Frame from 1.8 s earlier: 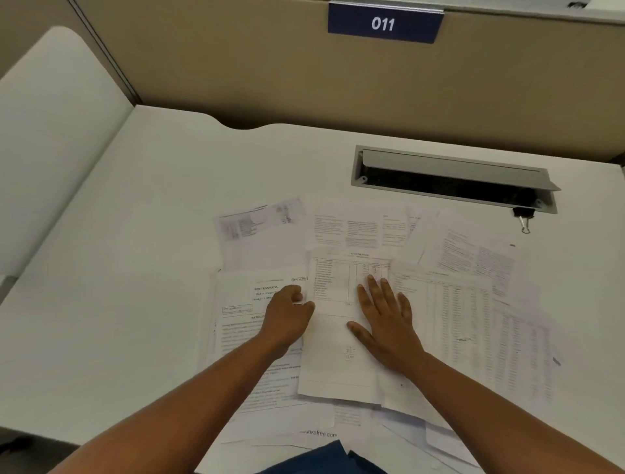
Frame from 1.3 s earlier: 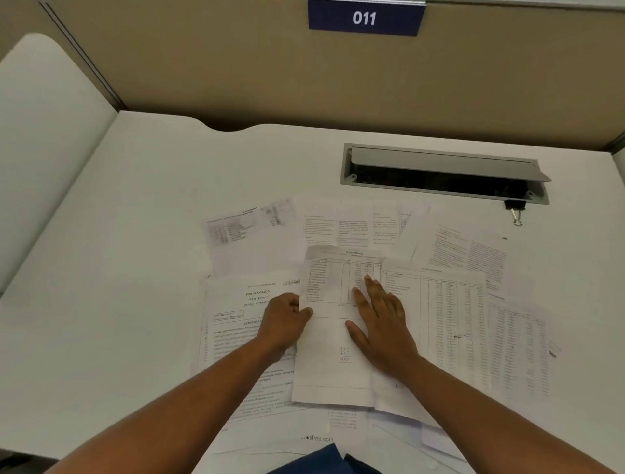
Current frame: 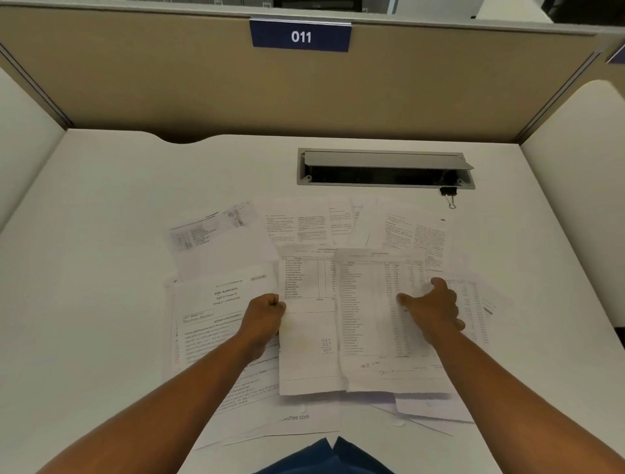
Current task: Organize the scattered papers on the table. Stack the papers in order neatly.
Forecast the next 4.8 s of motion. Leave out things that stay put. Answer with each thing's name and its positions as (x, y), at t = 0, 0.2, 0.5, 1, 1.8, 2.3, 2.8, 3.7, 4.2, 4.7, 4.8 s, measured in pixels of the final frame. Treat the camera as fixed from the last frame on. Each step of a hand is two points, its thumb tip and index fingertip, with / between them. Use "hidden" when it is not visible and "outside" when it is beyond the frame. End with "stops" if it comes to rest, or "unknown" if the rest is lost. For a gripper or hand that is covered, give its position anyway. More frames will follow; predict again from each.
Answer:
stack of printed papers: (389, 323) (376, 323) (355, 322) (314, 268) (307, 259) (285, 286) (295, 289) (294, 329) (295, 329) (314, 330) (311, 330)
sheet with short table and handwriting: (311, 324) (308, 326) (300, 335) hidden hidden hidden hidden hidden hidden hidden hidden
exam instruction sheet: (225, 344) (225, 344) (225, 344) (225, 344) (225, 344) (225, 344) (225, 344) (224, 352) (156, 283) (251, 327) (257, 325)
left hand: (280, 306)/(291, 305) (287, 305)/(298, 306) (308, 298)/(311, 301) (278, 260)/(280, 251) (274, 255)/(269, 242) (220, 289)/(257, 296) (256, 278)/(251, 275) (205, 335)/(189, 329) (105, 255)/(114, 258) (204, 296)/(207, 295) (209, 299)/(214, 296)
right hand: (396, 296)/(431, 282) (393, 298)/(422, 285) (375, 295)/(397, 286) (349, 275)/(350, 255) (338, 259)/(334, 256) (325, 301)/(324, 301) (331, 271)/(329, 263) (318, 309)/(321, 303) (320, 306)/(324, 300) (292, 312)/(290, 304) (292, 318)/(286, 312)

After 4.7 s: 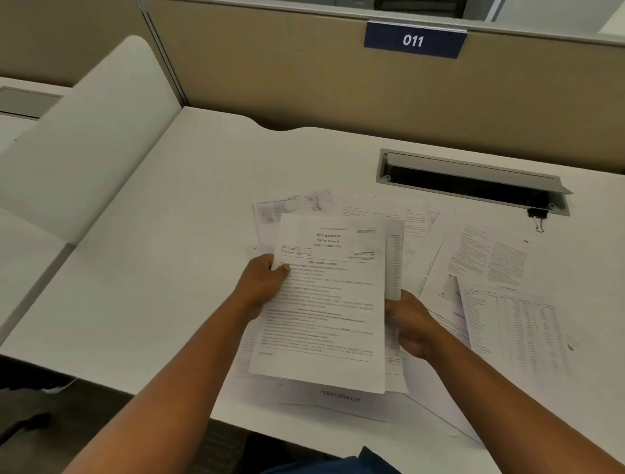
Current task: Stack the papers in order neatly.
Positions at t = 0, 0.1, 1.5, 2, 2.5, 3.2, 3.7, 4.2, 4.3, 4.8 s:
stack of printed papers: (393, 313) (390, 312) (345, 329) (350, 335) (346, 334) (360, 322) (357, 325) (356, 323) (360, 328) (396, 347)
printed text sheet: (264, 359) (264, 359) (264, 359) (264, 359) (264, 359) (270, 342) (270, 331) (241, 258) (260, 264) (332, 313)
left hand: (287, 264)/(289, 264) (291, 267)/(294, 266) (293, 250)/(304, 252) (292, 235)/(307, 233) (283, 243)/(291, 249) (280, 310)/(245, 284) (252, 278)/(246, 275) (223, 203)/(215, 206) (247, 205)/(238, 207) (304, 269)/(294, 265)
right hand: (366, 295)/(363, 288) (366, 300)/(359, 294) (373, 317)/(368, 303) (371, 318)/(361, 303) (367, 322)/(359, 315) (383, 313)/(381, 306) (381, 316)/(379, 311) (378, 314)/(374, 309) (377, 312)/(374, 307) (376, 306)/(370, 302)

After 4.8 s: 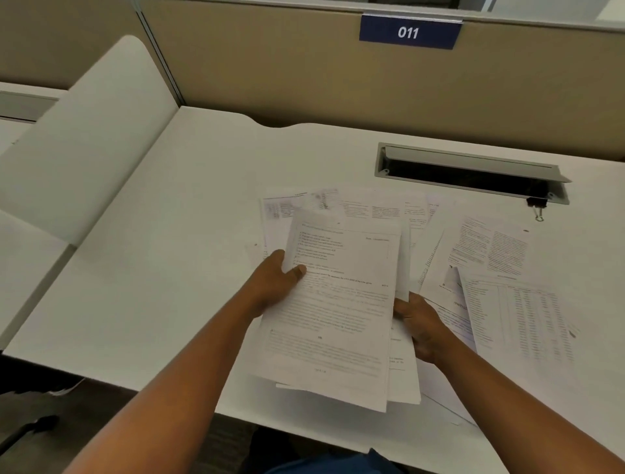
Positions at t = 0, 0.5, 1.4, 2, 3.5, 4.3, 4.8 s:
stack of printed papers: (398, 337) (352, 316) (353, 312) (363, 329) (369, 266) (401, 269) (357, 261)
mostly blank sheet with small table: (281, 225) (281, 225) (281, 225) (281, 225) (296, 215) (329, 208) (354, 221)
left hand: (305, 263)/(295, 259) (311, 271)/(312, 272) (315, 268)/(320, 272) (307, 233)/(322, 227) (282, 224)/(273, 224) (303, 219)/(300, 215) (323, 221)/(317, 223)
right hand: (378, 297)/(371, 294) (378, 303)/(374, 307) (382, 294)/(380, 283) (380, 308)/(377, 294) (388, 245)/(383, 246) (387, 234)/(382, 235) (378, 251)/(372, 245)

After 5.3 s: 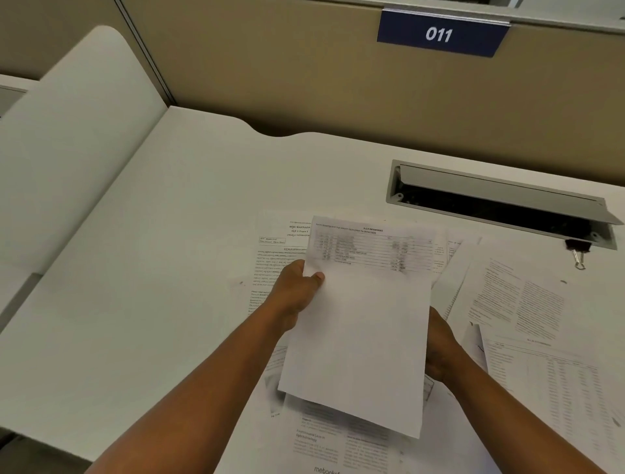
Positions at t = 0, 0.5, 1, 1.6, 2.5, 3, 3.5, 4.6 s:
stack of printed papers: (362, 323) (364, 320) (368, 324) (372, 332) (382, 335) (383, 331) (395, 347) (378, 363)
exam instruction sheet: (275, 256) (275, 256) (275, 256) (275, 256) (290, 278) (288, 266) (300, 242) (377, 363)
left hand: (320, 272)/(321, 266) (322, 273)/(325, 269) (315, 268)/(325, 269) (320, 267)/(328, 257) (284, 260)/(249, 251) (257, 240)/(257, 247) (256, 201)/(253, 206) (335, 307)/(332, 294)
right hand: (388, 316)/(384, 312) (403, 298)/(388, 292) (395, 311)/(398, 299) (394, 314)/(396, 306) (401, 316)/(400, 306) (403, 311)/(402, 303) (405, 314)/(408, 304) (406, 354)/(397, 345)

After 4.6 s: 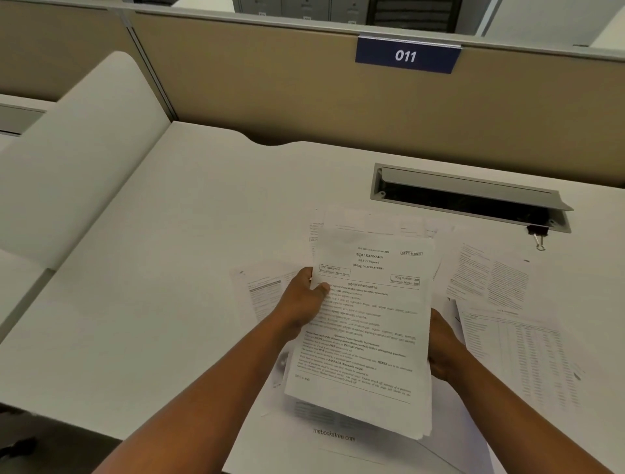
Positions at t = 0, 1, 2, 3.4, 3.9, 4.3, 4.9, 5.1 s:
stack of printed papers: (367, 328) (373, 343) (405, 359) (397, 344) (416, 347) (419, 367) (415, 365) (419, 352)
textbook page with round photo: (363, 221) (363, 221) (354, 266) (331, 199) (360, 279) (375, 269) (359, 258) (338, 286)
two-column textbook page: (334, 426) (334, 426) (334, 426) (317, 322) (348, 383) (353, 385) (357, 395) (364, 404)
left hand: (328, 282)/(325, 273) (330, 299)/(333, 289) (312, 332)/(304, 329) (285, 226)/(283, 200) (310, 317)/(302, 260) (318, 316)/(303, 254) (322, 224)/(321, 226) (304, 243)/(305, 249)
right hand: (390, 318)/(382, 312) (400, 340)/(396, 324) (431, 361)/(431, 341) (421, 343)/(418, 327) (414, 337)/(409, 321) (408, 347)/(399, 331) (401, 356)/(399, 338) (410, 344)/(411, 325)

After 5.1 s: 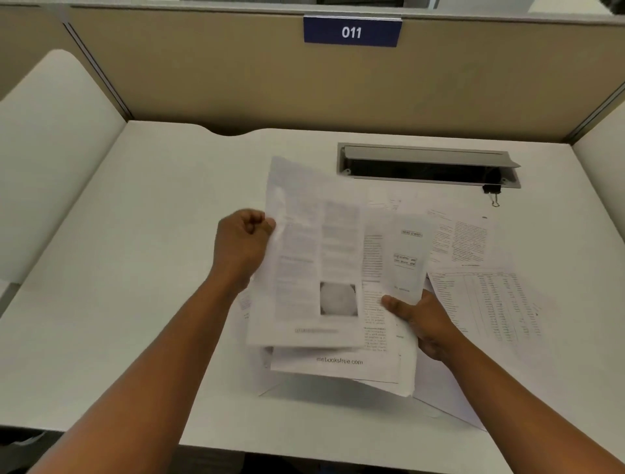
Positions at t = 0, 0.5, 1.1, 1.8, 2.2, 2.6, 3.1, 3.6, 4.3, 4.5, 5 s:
stack of printed papers: (391, 308) (384, 302) (366, 306) (344, 305) (348, 306) (352, 307) (360, 262) (371, 292) (371, 297) (365, 305) (389, 309)
textbook page with round photo: (311, 259) (331, 292) (320, 297) (340, 302) hidden hidden hidden hidden hidden hidden hidden
left hand: (271, 219)/(272, 224) (285, 264)/(278, 265) (284, 262)/(281, 261) (300, 265)/(291, 259) (303, 265)/(296, 264) (304, 264)/(293, 259) (305, 237)/(312, 246) (340, 365)/(313, 268) (346, 340)/(312, 271) (327, 297)/(323, 283) (348, 302)/(341, 297)
right hand: (382, 301)/(381, 285) (374, 299)/(372, 284) (396, 280)/(383, 282) (383, 290)/(376, 282) (379, 297)/(375, 286) (381, 300)/(377, 287) (384, 275)/(386, 259) (392, 288)/(396, 271) (391, 296)/(394, 277) (387, 304)/(391, 285) (412, 310)/(411, 300)

